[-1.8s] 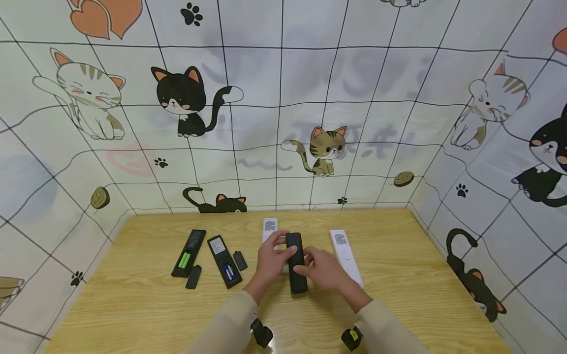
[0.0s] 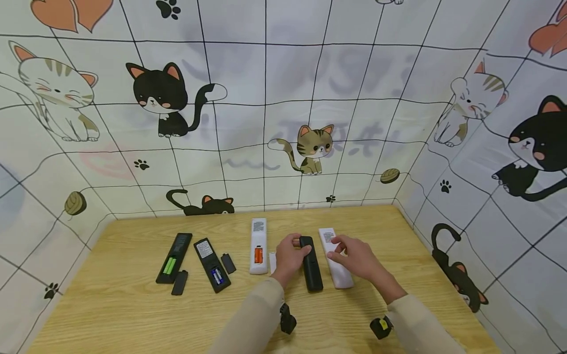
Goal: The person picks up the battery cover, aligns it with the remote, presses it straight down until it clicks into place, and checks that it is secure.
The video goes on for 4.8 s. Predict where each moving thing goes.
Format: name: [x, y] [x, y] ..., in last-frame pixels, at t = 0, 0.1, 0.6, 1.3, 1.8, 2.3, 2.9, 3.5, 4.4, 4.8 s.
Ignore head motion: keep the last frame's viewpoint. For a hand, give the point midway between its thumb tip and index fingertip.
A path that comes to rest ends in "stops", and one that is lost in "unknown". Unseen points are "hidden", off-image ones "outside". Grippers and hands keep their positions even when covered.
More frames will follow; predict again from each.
left hand: [309, 240] [309, 241] [308, 244] [307, 244] [305, 244] [298, 240] [277, 238] [257, 239] [250, 237] [255, 235]
right hand: [334, 248] [333, 249] [332, 252] [330, 253] [328, 255] [323, 255] [308, 258] [291, 262] [277, 260] [276, 258]

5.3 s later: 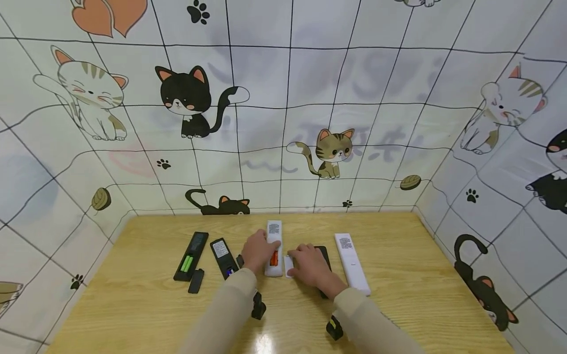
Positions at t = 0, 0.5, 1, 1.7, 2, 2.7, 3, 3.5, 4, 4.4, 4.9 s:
white remote with orange batteries: [275, 248] [275, 248] [276, 248] [275, 247] [275, 246] [278, 249] [277, 255] [277, 264] stops
white battery cover: [289, 265] [289, 266] [290, 265] [290, 266] [291, 267] [299, 268] [300, 274] [305, 282] [306, 284] [304, 284] [291, 286]
left hand: [277, 240] [278, 243] [279, 242] [274, 234] [274, 233] [278, 235] [276, 239] [276, 248] stops
right hand: [291, 264] [290, 264] [292, 264] [292, 263] [293, 261] [301, 263] [302, 268] [307, 275] [308, 278] [306, 279] [294, 279]

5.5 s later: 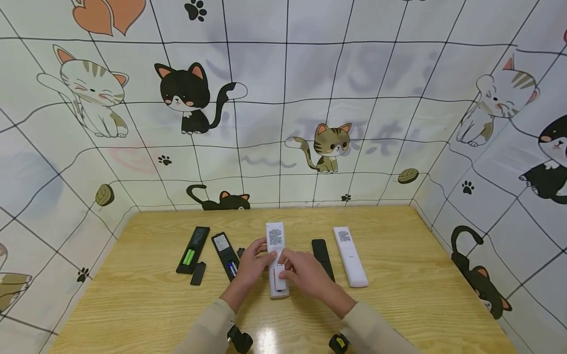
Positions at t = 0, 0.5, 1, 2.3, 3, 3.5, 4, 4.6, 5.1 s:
right hand: [282, 271] [281, 270] [281, 273] [281, 274] [281, 273] [283, 268] [285, 259] [281, 263] [281, 264]

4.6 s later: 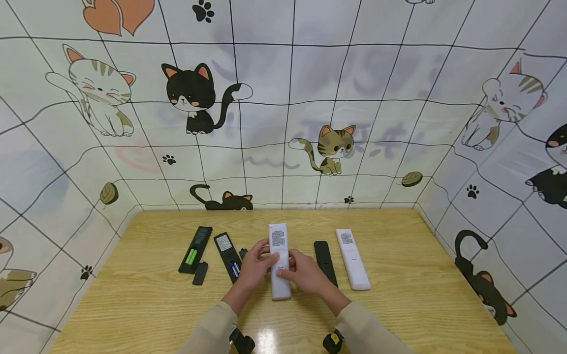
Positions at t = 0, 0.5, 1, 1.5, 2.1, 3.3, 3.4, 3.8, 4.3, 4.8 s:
white remote with orange batteries: [280, 262] [280, 262] [280, 261] [280, 261] [281, 261] [280, 262] [280, 262] [280, 263] [286, 262] [293, 261]
left hand: [279, 245] [279, 245] [278, 245] [279, 245] [280, 244] [280, 246] [280, 246] [279, 246] [284, 245] [293, 245]
right hand: [283, 264] [283, 265] [283, 265] [283, 265] [283, 266] [283, 265] [283, 265] [283, 265] [288, 263] [305, 254]

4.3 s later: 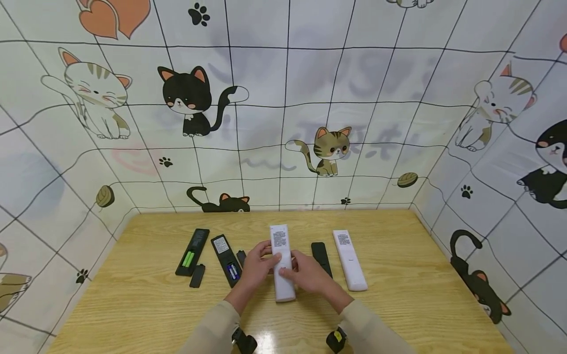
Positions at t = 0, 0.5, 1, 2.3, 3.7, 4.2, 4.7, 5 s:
white remote with orange batteries: [283, 264] [290, 262] [296, 261] stops
left hand: [281, 247] [290, 247] [294, 246] [299, 248] [292, 245] [270, 239] [242, 241] [230, 241]
right hand: [285, 264] [302, 255] [317, 251] [325, 254] [322, 256] [310, 256] [288, 261] [277, 263]

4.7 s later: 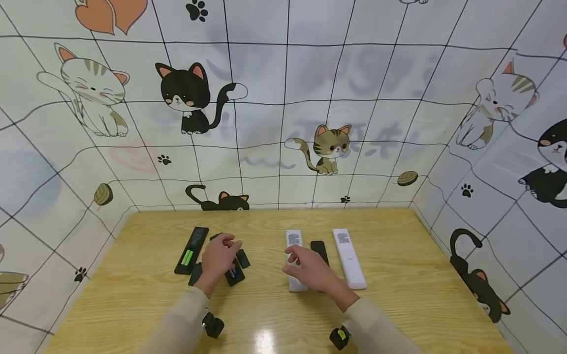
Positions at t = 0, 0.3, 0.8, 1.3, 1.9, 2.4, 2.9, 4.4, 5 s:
black remote with blue batteries: [229, 264] [229, 264] [229, 264] [226, 259] [225, 259] [226, 259] [226, 260] [228, 253] [236, 253]
black battery cover: [243, 259] [243, 259] [243, 259] [243, 259] [241, 258] [241, 258] [242, 257] [246, 253] [262, 255]
left hand: [241, 240] [229, 240] [221, 245] [220, 244] [224, 244] [224, 246] [223, 245] [227, 234] [238, 236]
right hand: [287, 260] [276, 262] [263, 264] [252, 260] [245, 254] [241, 255] [242, 255] [247, 247] [262, 250]

